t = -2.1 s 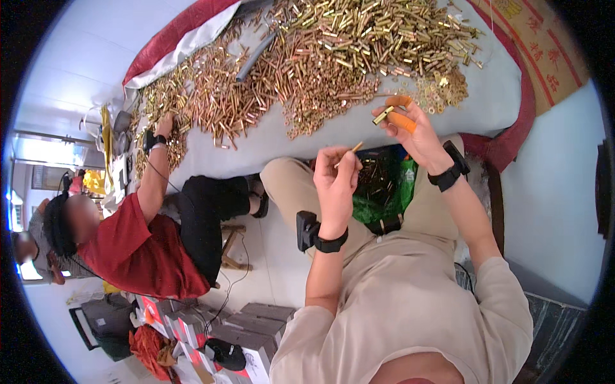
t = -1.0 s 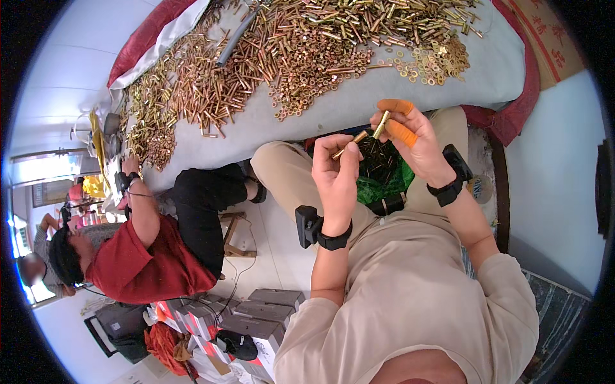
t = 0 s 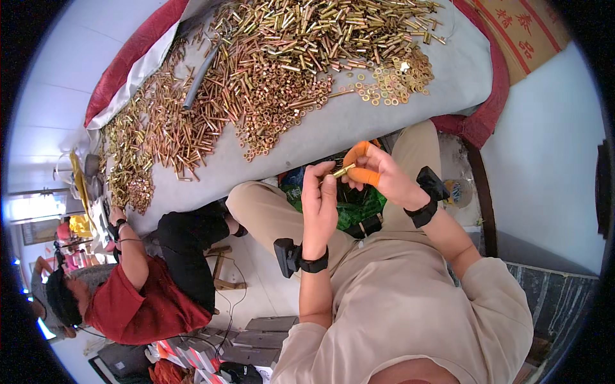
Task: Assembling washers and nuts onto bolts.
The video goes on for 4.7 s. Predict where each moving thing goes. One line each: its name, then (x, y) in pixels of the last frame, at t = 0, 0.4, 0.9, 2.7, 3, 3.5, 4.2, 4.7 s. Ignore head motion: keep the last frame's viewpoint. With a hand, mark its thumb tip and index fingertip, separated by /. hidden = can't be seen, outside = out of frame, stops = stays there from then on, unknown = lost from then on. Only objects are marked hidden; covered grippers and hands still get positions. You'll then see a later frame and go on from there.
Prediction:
copper-toned threaded bolt: (329, 178) (336, 178) (345, 172) (338, 161) (342, 169) (342, 172) (343, 176) (347, 180)
flat brass washer: hidden hidden (368, 105) (340, 153) (344, 163) (345, 167) (346, 174) (349, 179)
left hand: (334, 177)/(330, 166) (334, 173)/(340, 173) (340, 175)/(341, 175) (329, 164)/(331, 168) (333, 169)/(334, 174) (343, 174)/(340, 182) (334, 173)/(334, 182) (342, 177)/(339, 185)
right hand: (352, 169)/(349, 161) (369, 132)/(369, 126) (373, 109)/(374, 102) (349, 147)/(344, 140) (351, 162)/(350, 152) (350, 173)/(356, 163) (355, 172)/(350, 163) (350, 180)/(358, 172)

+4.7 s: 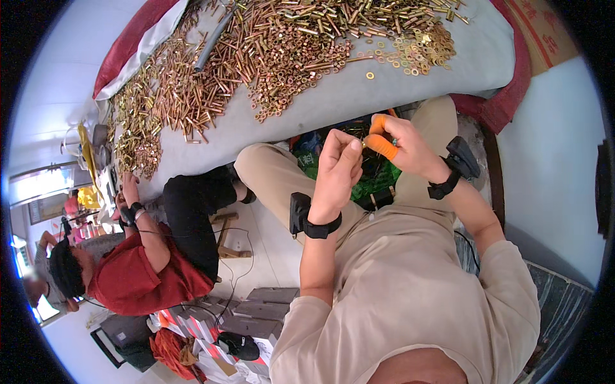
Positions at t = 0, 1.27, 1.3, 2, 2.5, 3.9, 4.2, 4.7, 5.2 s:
copper-toned threaded bolt: (362, 144) (363, 145) (363, 145) (360, 146) (362, 147) (364, 145) (362, 145) (364, 149) (362, 160)
brass anchor sleeve: (362, 144) (363, 145) (363, 145) (359, 147) (362, 147) (364, 145) (363, 144) (364, 148) (361, 161)
flat brass washer: (365, 143) (366, 144) (366, 144) (363, 144) (366, 145) (368, 143) (367, 141) (367, 146) (364, 160)
small hex nut: hidden (370, 143) (370, 143) (365, 142) (371, 143) (371, 140) (372, 138) (370, 144) (367, 160)
left hand: (358, 140)/(354, 149) (354, 140)/(354, 148) (354, 141)/(355, 148) (348, 141)/(352, 149) (357, 143)/(355, 151) (356, 143)/(352, 152) (357, 144)/(353, 153) (357, 146)/(354, 155) (353, 155)/(353, 161)
right hand: (366, 144)/(375, 137) (371, 148)/(364, 133) (371, 150)/(365, 133) (373, 148)/(361, 130) (372, 151)/(368, 134) (377, 141)/(366, 132) (377, 144)/(369, 133) (377, 148)/(372, 134) (375, 166)/(367, 152)

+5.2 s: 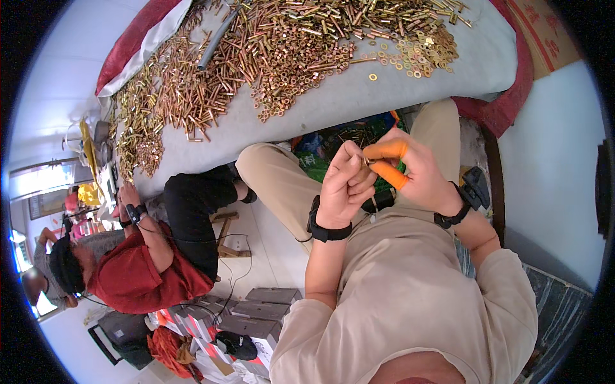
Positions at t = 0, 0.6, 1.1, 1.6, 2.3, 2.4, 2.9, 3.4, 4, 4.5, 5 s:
copper-toned threaded bolt: (364, 161) (361, 158) (368, 158) (355, 136) (361, 154) (364, 152) (361, 153) hidden hidden hidden hidden
brass anchor sleeve: (363, 162) (363, 157) (368, 158) (355, 136) (361, 154) (364, 152) (361, 153) hidden hidden hidden hidden
flat brass washer: (366, 161) (369, 158) (372, 156) (358, 133) (361, 143) (362, 144) (364, 151) hidden hidden hidden hidden
small hex nut: (369, 161) (372, 155) (376, 153) (360, 131) (364, 141) (364, 143) (367, 150) hidden hidden hidden hidden
left hand: (355, 156)/(355, 162) (367, 157)/(364, 151) (360, 154)/(361, 154) (350, 137)/(350, 143) (352, 146)/(349, 156) (357, 147)/(353, 155) (353, 147)/(350, 155) (366, 149)/(360, 145) (340, 137)/(337, 136) (345, 139)/(342, 138) (349, 139)/(345, 138)
right hand: (378, 167)/(370, 153) (380, 161)/(376, 148) (382, 157)/(381, 147) (391, 144)/(361, 133) (370, 154)/(370, 142) (369, 147)/(370, 140) (377, 137)/(370, 154) (376, 134)/(384, 155) (368, 123)/(378, 135) (371, 126)/(381, 139) (373, 126)/(380, 140)

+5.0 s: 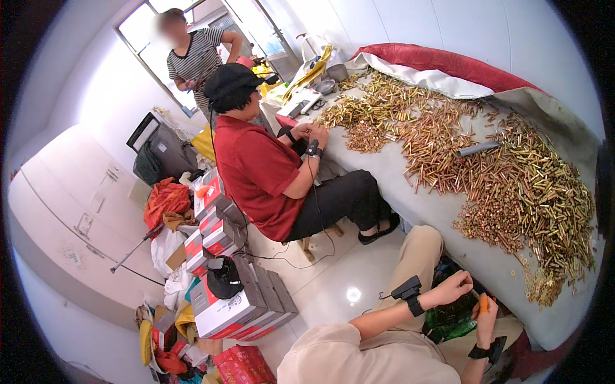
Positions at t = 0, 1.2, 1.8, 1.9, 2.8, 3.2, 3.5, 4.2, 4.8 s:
copper-toned threaded bolt: hidden hidden hidden hidden hidden (471, 230) (472, 251) (478, 287) (477, 299)
brass anchor sleeve: hidden hidden hidden hidden hidden hidden (518, 249) (489, 292) (485, 292)
left hand: (470, 287)/(468, 284) (472, 317)/(470, 313) (454, 242)/(449, 249) (442, 226)/(441, 233) (462, 200)/(458, 199) (478, 238)/(477, 235) (477, 253)/(478, 251) (482, 287)/(483, 285) (483, 303)/(488, 296)
right hand: (483, 295)/(476, 306) (451, 319)/(457, 307) (444, 305)/(450, 304) (443, 305)/(448, 306) (520, 261)/(522, 259) (532, 238)/(539, 241) (519, 256)/(522, 252) (499, 293)/(496, 285) (490, 294)/(501, 281)

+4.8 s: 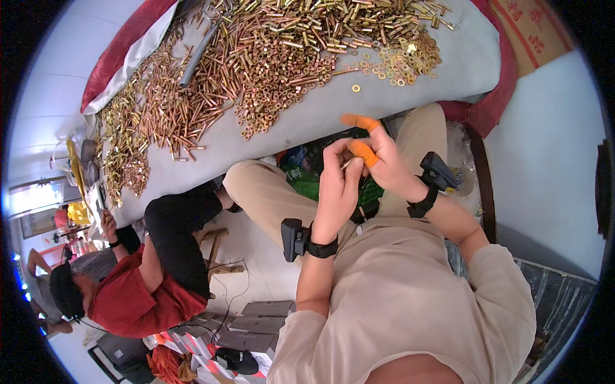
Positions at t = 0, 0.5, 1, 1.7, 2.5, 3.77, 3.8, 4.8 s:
copper-toned threaded bolt: (347, 164) (341, 151) (341, 140) (327, 143) (331, 148) (335, 158) (336, 158) (327, 148)
brass anchor sleeve: (347, 144) (345, 146) (342, 138) (327, 142) (332, 147) (338, 156) (338, 156) (328, 147)
flat brass washer: (357, 88) (352, 108) (346, 131) (329, 137) (333, 145) (340, 154) (341, 154) (329, 144)
small hex nut: hidden hidden hidden hidden (338, 140) (345, 151) (345, 151) (329, 143)
left hand: (360, 159)/(355, 146) (336, 147)/(340, 149) (338, 142)/(341, 140) (317, 143)/(323, 145) (323, 150)/(326, 156) (330, 153)/(329, 163) (330, 153)/(329, 163) (319, 147)/(321, 153)
right hand: (354, 143)/(350, 117) (361, 95)/(362, 86) (354, 136)/(350, 128) (330, 102)/(329, 95) (344, 142)/(340, 132) (353, 154)/(341, 138) (354, 154)/(341, 139) (362, 194)/(338, 160)

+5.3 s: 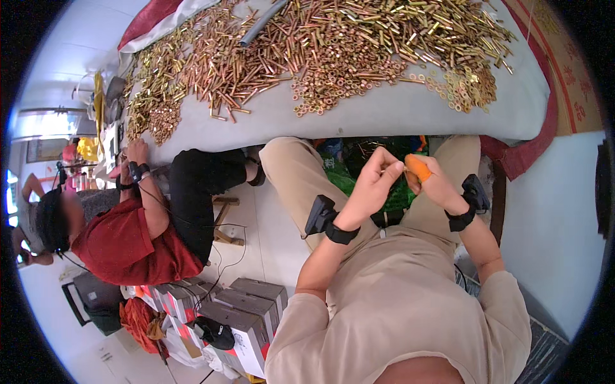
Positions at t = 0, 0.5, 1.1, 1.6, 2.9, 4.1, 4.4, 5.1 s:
copper-toned threaded bolt: hidden hidden hidden (371, 142) (393, 169) (398, 144) (380, 142) (378, 142)
brass anchor sleeve: hidden hidden hidden (405, 76) hidden (400, 142) (381, 141) (379, 141)
flat brass washer: hidden hidden hidden hidden hidden (402, 136) (383, 138) (382, 137)
left hand: (401, 165)/(398, 168) (290, 86)/(286, 81) (322, 110)/(321, 106) (365, 148)/(368, 143) (406, 170)/(405, 154) (395, 145)/(392, 142) (376, 142)/(378, 145) (372, 141)/(372, 145)
right hand: (407, 161)/(408, 177) (416, 157)/(415, 175) (425, 64)/(426, 57) (409, 84)/(412, 75) (400, 155)/(395, 130) (409, 141)/(404, 131) (399, 151)/(395, 135) (394, 85)/(398, 81)

